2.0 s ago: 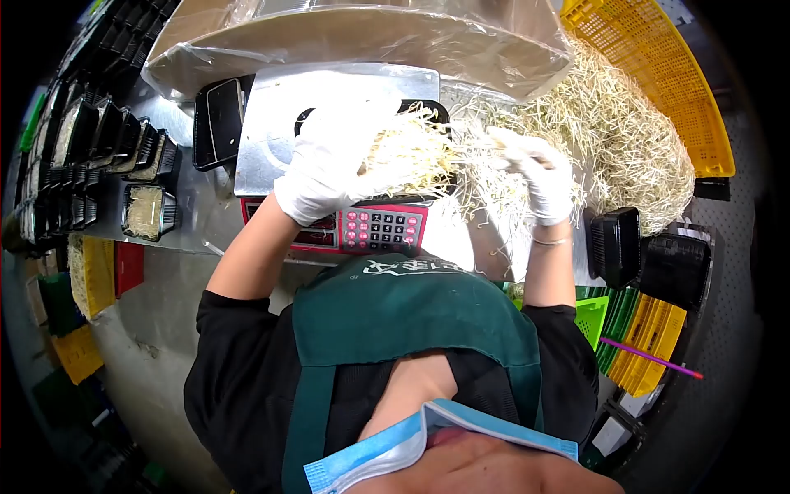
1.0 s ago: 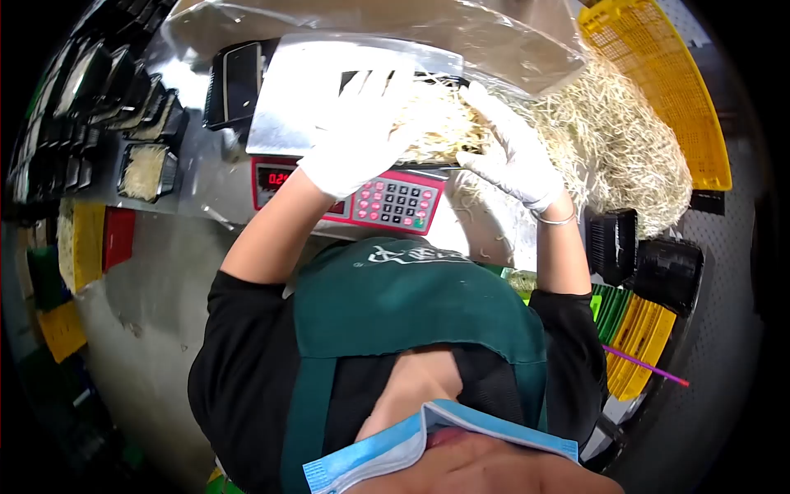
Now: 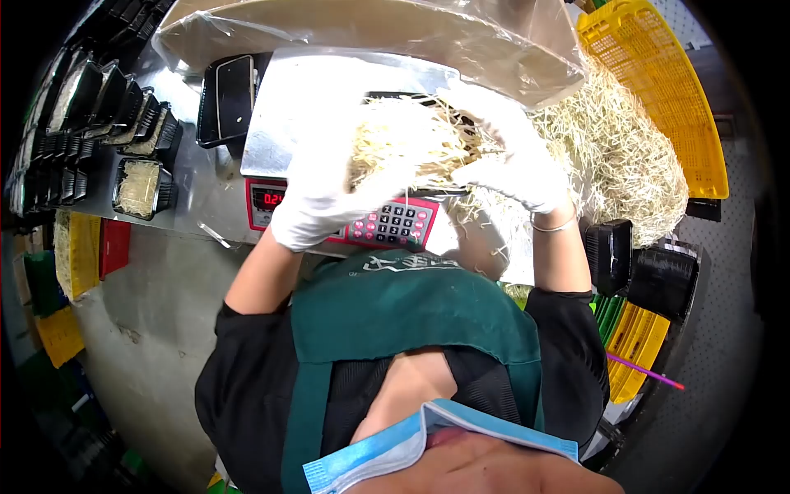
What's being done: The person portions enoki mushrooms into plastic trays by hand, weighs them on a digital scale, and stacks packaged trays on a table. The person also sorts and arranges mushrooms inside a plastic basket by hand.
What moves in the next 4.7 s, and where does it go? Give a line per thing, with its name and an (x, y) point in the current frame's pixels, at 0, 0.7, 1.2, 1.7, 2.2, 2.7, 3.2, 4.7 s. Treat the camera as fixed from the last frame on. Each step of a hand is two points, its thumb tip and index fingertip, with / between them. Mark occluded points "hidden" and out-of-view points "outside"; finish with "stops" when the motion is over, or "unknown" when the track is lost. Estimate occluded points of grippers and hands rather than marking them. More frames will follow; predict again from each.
black tray filled with pale mushrooms: (407, 142) (403, 143) (410, 146) (397, 148) (396, 152) (368, 152) (383, 156) (378, 148)
left hand: (388, 167)/(369, 99) (426, 165)/(435, 129) (398, 178)/(415, 143) (400, 174)/(377, 101) (402, 190)/(397, 114) (389, 183)/(370, 96) (399, 199)/(360, 97) (168, 174)/(177, 141)
right hand: (456, 171)/(448, 106) (474, 160)/(464, 134) (578, 124)/(572, 103) (431, 155)/(428, 98) (419, 147)/(424, 98) (429, 63)/(421, 57) (426, 156)/(423, 102) (542, 21)/(536, 1)

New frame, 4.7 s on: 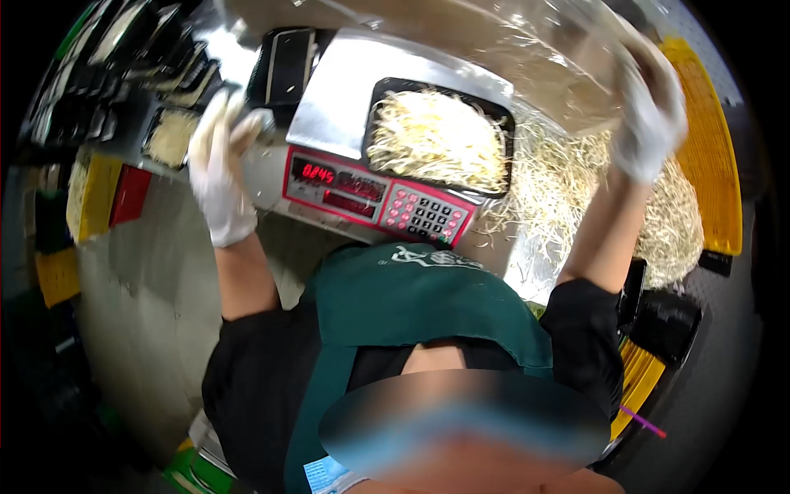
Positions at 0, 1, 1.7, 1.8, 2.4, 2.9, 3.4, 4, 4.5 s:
black tray filled with pale mushrooms: (439, 138) (439, 140) (432, 128) (431, 129) (419, 143) (392, 147) (159, 130) (155, 128) (143, 136)
clear plastic tray lid: hidden (448, 136) (439, 117) (435, 123) (411, 154) (373, 166) (156, 131) (151, 129) (127, 144)
left hand: (220, 119)/(234, 91) (387, 73)/(389, 62) (385, 121)/(379, 145) (384, 131)/(386, 153) (319, 139)/(340, 132) (367, 146)/(383, 134) (148, 145)/(151, 144) (133, 151)/(156, 144) (138, 149)/(166, 143)
right hand: (607, 56)/(605, 38) (500, 112)/(493, 112) (466, 114)/(483, 78) (465, 118)/(485, 81) (405, 63)/(442, 39) (526, 87)/(547, 67) (560, 221)/(578, 204) (458, 161)/(477, 116) (202, 70)/(221, 54)

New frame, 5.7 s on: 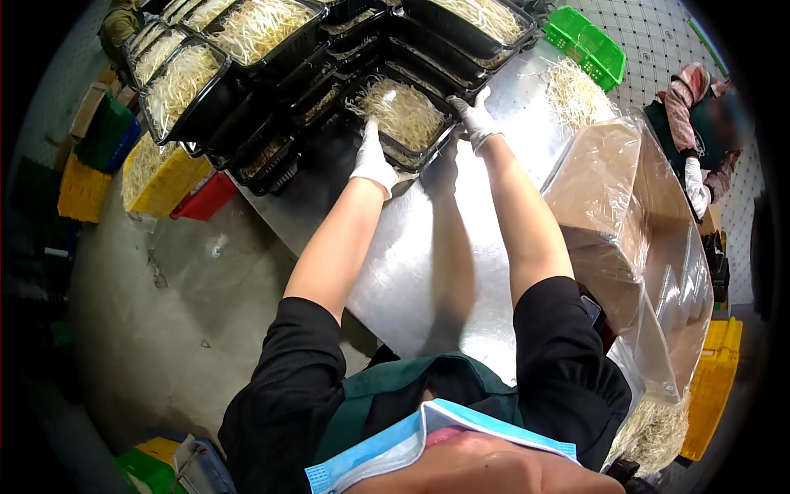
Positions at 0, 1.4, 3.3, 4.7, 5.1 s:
black tray filled with pale mushrooms: (401, 115) (571, 375) hidden hidden hidden
clear plastic tray lid: (401, 114) (574, 373) hidden hidden hidden
short stack of packed black trays: (405, 142) (546, 387) hidden hidden hidden
tall stack of packed black trays: (451, 47) (636, 340) hidden hidden hidden
black tray with a few stray strands: (621, 482) (621, 482) (646, 476) (597, 481) (597, 481)
left hand: (371, 110)/(393, 130) (566, 418)/(584, 395) (648, 474)/(650, 466) (561, 489)/(565, 484) outside
right hand: (447, 99)/(489, 92) (495, 431)/(500, 429) outside outside outside

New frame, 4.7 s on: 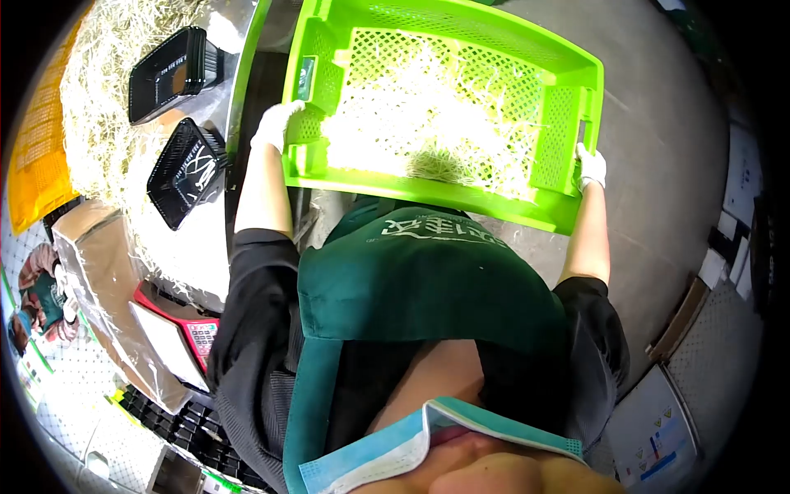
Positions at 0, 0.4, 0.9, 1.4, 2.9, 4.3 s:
black tray with a few stray strands: (186, 172) (186, 172) (186, 172) (186, 172) (186, 172) (401, 151)
lime green plastic basket: (441, 114) (521, 99) (565, 135) (529, 128) (412, 107) (412, 107)
bunch of loose pale mushrooms: (426, 130) (504, 120) (519, 215) (445, 184) (264, 163) (342, 164)
left hand: (298, 104)/(287, 102) (311, 79)/(304, 76) (327, 85)/(327, 81) (334, 109)/(333, 104) (201, 231)/(203, 218) (340, 145)/(357, 126)
right hand: (577, 143)/(577, 151) (691, 213)/(685, 214) (747, 250)/(739, 252) (749, 201)/(741, 203) (317, 173)/(312, 111) (420, 151)/(395, 92)

